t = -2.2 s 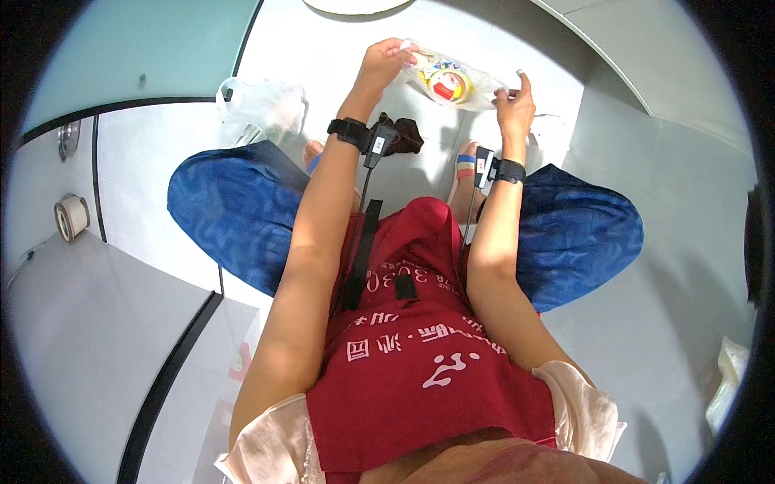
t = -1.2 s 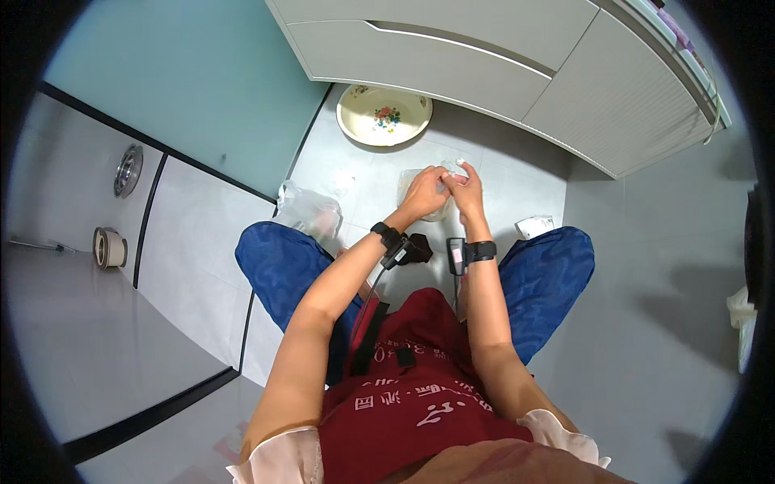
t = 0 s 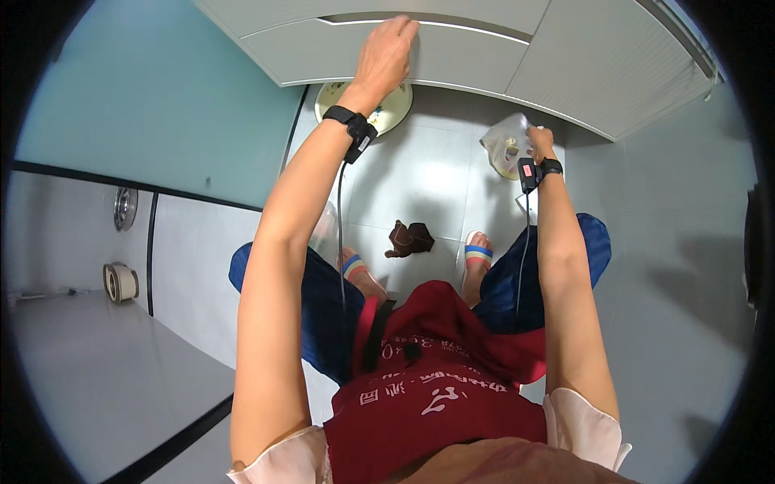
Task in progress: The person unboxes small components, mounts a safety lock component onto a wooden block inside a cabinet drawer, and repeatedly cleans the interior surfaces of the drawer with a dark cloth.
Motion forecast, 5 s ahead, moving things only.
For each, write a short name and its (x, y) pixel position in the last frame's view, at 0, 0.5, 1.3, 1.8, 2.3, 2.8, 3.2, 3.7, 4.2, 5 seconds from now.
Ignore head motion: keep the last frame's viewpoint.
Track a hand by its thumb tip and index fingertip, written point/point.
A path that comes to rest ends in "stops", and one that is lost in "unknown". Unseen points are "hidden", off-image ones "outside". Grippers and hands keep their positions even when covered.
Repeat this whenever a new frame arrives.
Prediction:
clear plastic bag with a yellow and red container: (507, 146) (525, 150) stops
wooden drawer with a white front: (418, 54) (404, 54) (393, 60) (376, 91) (381, 122) (388, 126) (387, 136) stops
small white plastic piece: hidden hidden hidden (463, 89) (463, 89) (463, 89) (463, 89) (470, 95) (459, 65) hidden
left hand: (403, 46)/(414, 27) (416, 32)/(420, 24) (420, 38)/(414, 36) (417, 81)/(411, 78) (411, 119)/(405, 115) (403, 102)/(404, 91) (440, 70)/(452, 60) (461, 95)/(474, 95) (454, 70)/(458, 52) (353, 197)/(351, 193)
right hand: (526, 128)/(533, 127) (525, 87)/(520, 78) (557, 58)/(552, 51) (551, 57)/(544, 52) (537, 64)/(529, 60) (539, 73)/(532, 66) (534, 67)/(525, 59) (544, 78)/(534, 80) (518, 72)/(509, 63) (490, 99)/(482, 91)

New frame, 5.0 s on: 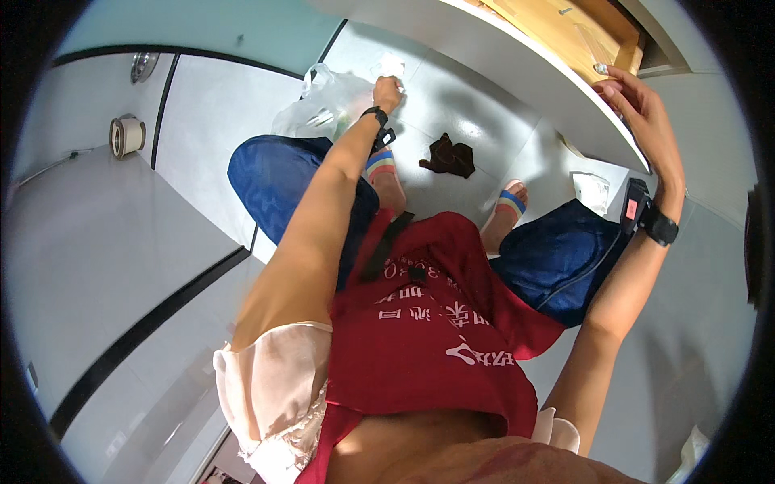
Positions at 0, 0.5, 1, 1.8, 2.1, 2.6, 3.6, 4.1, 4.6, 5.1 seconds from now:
short wood-coloured strip: hidden hidden hidden hidden (583, 58) (633, 63) (614, 49) (613, 43) (614, 40) (625, 50)
left hand: (396, 94)/(395, 89) (409, 113)/(408, 110) (544, 2)/outside outside (567, 53)/(570, 45) (618, 51)/(625, 40) (615, 41)/(605, 34) (611, 39)/(599, 36) (610, 37)/(599, 38) (587, 39)/(575, 33)
right hand: (606, 92)/(598, 73) (613, 86)/(608, 65) (633, 95)/(629, 76) (635, 91)/(636, 72) (641, 86)/(635, 67) (660, 84)/(643, 54) (627, 54)/(659, 27) (622, 52)/(647, 22) (622, 51)/(644, 20) (647, 66)/(663, 36)

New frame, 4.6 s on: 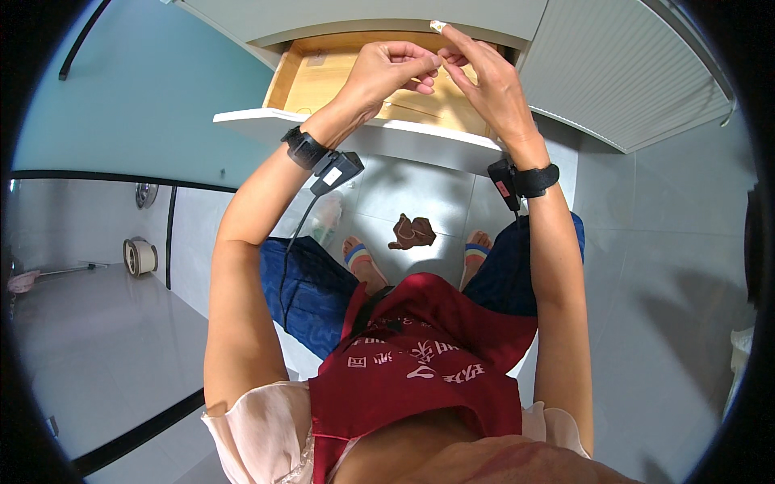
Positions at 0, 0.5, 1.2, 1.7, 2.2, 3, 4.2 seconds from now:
short wood-coloured strip: (440, 59) (457, 60) (479, 61) (477, 50) (472, 52) (486, 47) (469, 46)
long wood-coloured strip: (414, 110) (414, 110) (424, 107) (448, 60) (458, 72) (465, 71) (445, 74)
left hand: (436, 60)/(436, 66) (434, 73)/(431, 74) (411, 104)/(414, 101) (456, 64)/(451, 59) (427, 70)/(425, 68) (363, 79)/(360, 71) (436, 47)/(438, 53)
right hand: (449, 63)/(441, 26) (473, 58)/(468, 24) (485, 55)/(497, 18) (477, 47)/(489, 23) (476, 46)/(494, 20) (485, 45)/(503, 22) (481, 46)/(496, 20)

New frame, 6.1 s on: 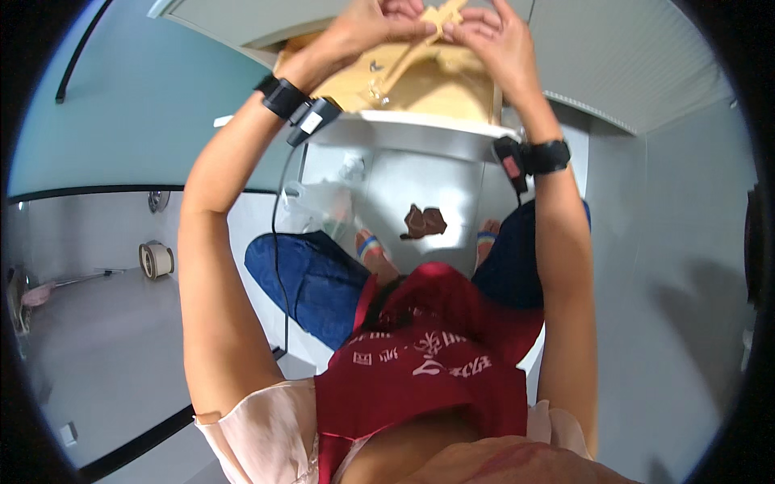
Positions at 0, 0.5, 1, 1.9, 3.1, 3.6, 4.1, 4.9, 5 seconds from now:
short wood-coloured strip: (444, 16) (474, 188) (473, 181) stops
long wood-coloured strip: (414, 51) (442, 206) (460, 194) stops
left hand: (426, 25)/(422, 15) (463, 194)/(465, 185) (452, 185)/(454, 178) (436, 66)/(420, 60) (283, 207)/(282, 207) (293, 214)/(287, 207) (273, 69)/(273, 73) (320, 57)/(322, 48) (317, 56)/(319, 47)
right hand: (453, 26)/outside (568, 11)/(548, 1) unknown

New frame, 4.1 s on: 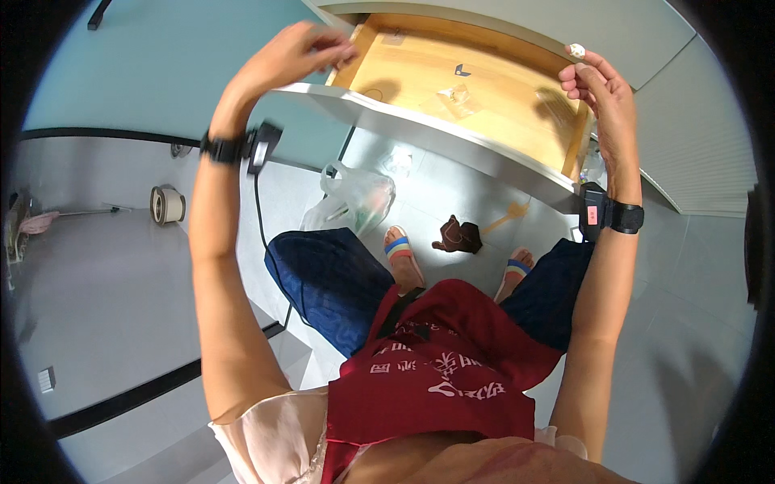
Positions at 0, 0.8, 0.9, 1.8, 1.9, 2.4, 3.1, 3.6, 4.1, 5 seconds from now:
clear square adhesive hook: (392, 38) (391, 44) (391, 44) (383, 42) (386, 43) (374, 38) (471, 52) (485, 55) (510, 52) (541, 56)
left hand: (349, 56)/(347, 59) (388, 46)/(391, 37) (385, 46)/(389, 36) (386, 38)/(382, 41) (384, 39)/(377, 44) (365, 32)/(359, 36) (472, 47)/(478, 43) (484, 50)/(486, 47) (495, 52)/(494, 47) (514, 50)/(527, 41)
right hand: (581, 65)/(569, 53) (590, 65)/(575, 52) (588, 64)/(573, 51) (571, 58)/(556, 46) (572, 60)/(558, 48) (563, 54)/(549, 41) (506, 57)/(521, 29) (493, 55)/(507, 27) (515, 56)/(523, 30) (561, 62)/(566, 37)

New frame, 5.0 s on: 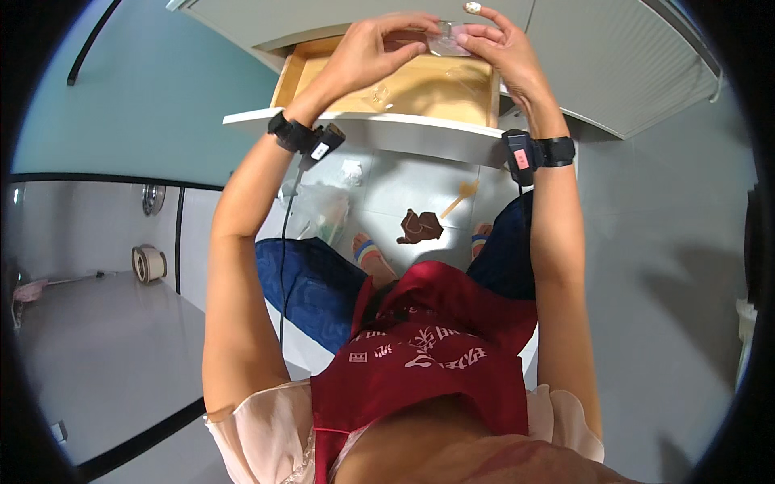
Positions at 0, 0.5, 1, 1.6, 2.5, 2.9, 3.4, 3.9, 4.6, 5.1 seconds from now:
clear square adhesive hook: (447, 39) (459, 124) hidden hidden hidden hidden hidden hidden (474, 130) (474, 130)
small clear hardware packet: (378, 97) (378, 97) (374, 113) (405, 75) (412, 82) (383, 103) (265, 213) hidden hidden hidden
left hand: (420, 40)/(432, 28) (314, 86)/(324, 80) (373, 105)/(392, 95) (397, 79)/(403, 72) (417, 92)/(421, 85) (396, 106)/(398, 94) (266, 212)/(266, 208) (312, 212)/(315, 208) (297, 197)/(297, 206) (469, 84)/(477, 75)
right hand: (470, 38)/(474, 14) (472, 113)/(460, 90) (475, 122)/(465, 99) (463, 101)/(463, 81) (438, 77)/(438, 38) (418, 83)/(415, 45) (439, 73)/(438, 45) (439, 66)/(438, 45) (497, 45)/(494, 34) (511, 39)/(507, 28)

